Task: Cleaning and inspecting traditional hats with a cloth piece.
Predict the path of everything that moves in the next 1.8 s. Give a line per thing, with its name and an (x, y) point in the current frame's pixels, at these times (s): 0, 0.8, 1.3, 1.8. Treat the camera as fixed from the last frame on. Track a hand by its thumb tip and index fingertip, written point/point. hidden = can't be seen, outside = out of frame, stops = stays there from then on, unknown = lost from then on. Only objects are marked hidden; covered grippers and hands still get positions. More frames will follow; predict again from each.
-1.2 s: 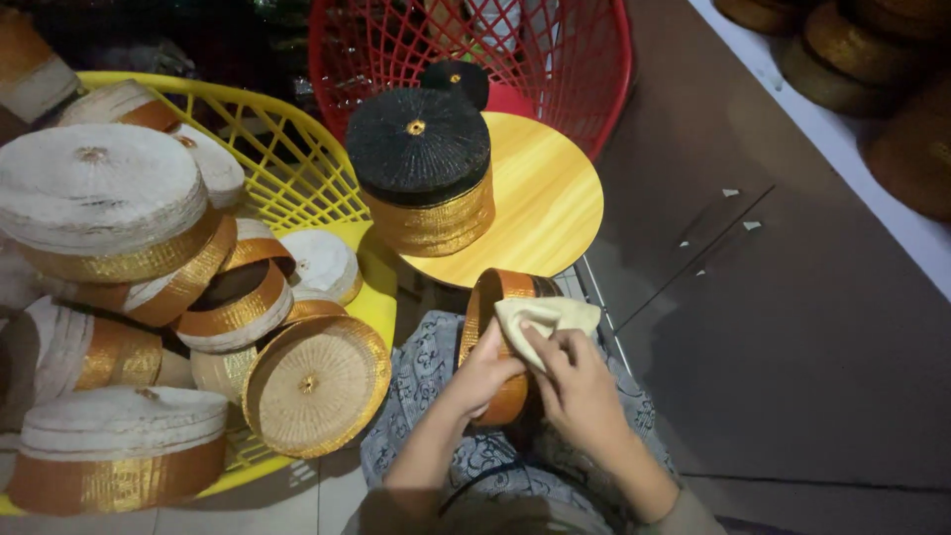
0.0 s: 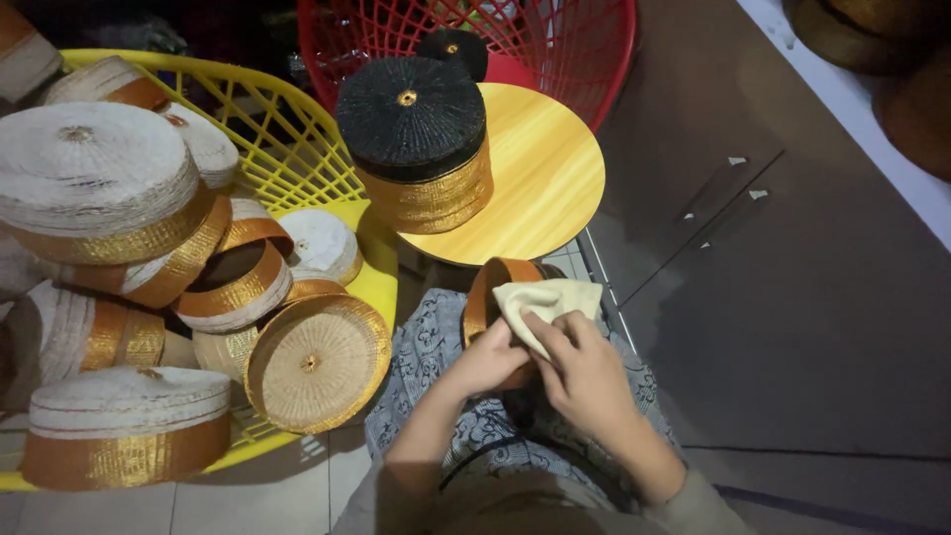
black hat with gold band: (510, 322) (504, 306) (514, 320) (515, 303)
pale yellow cloth: (545, 308) (540, 305) (562, 301) (564, 304)
left hand: (538, 349)/(546, 308) (527, 347)/(535, 300) (544, 371)/(552, 301) (541, 367)/(545, 297)
right hand: (537, 355)/(526, 314) (530, 350)/(526, 307) (561, 321)/(561, 283) (572, 337)/(560, 299)

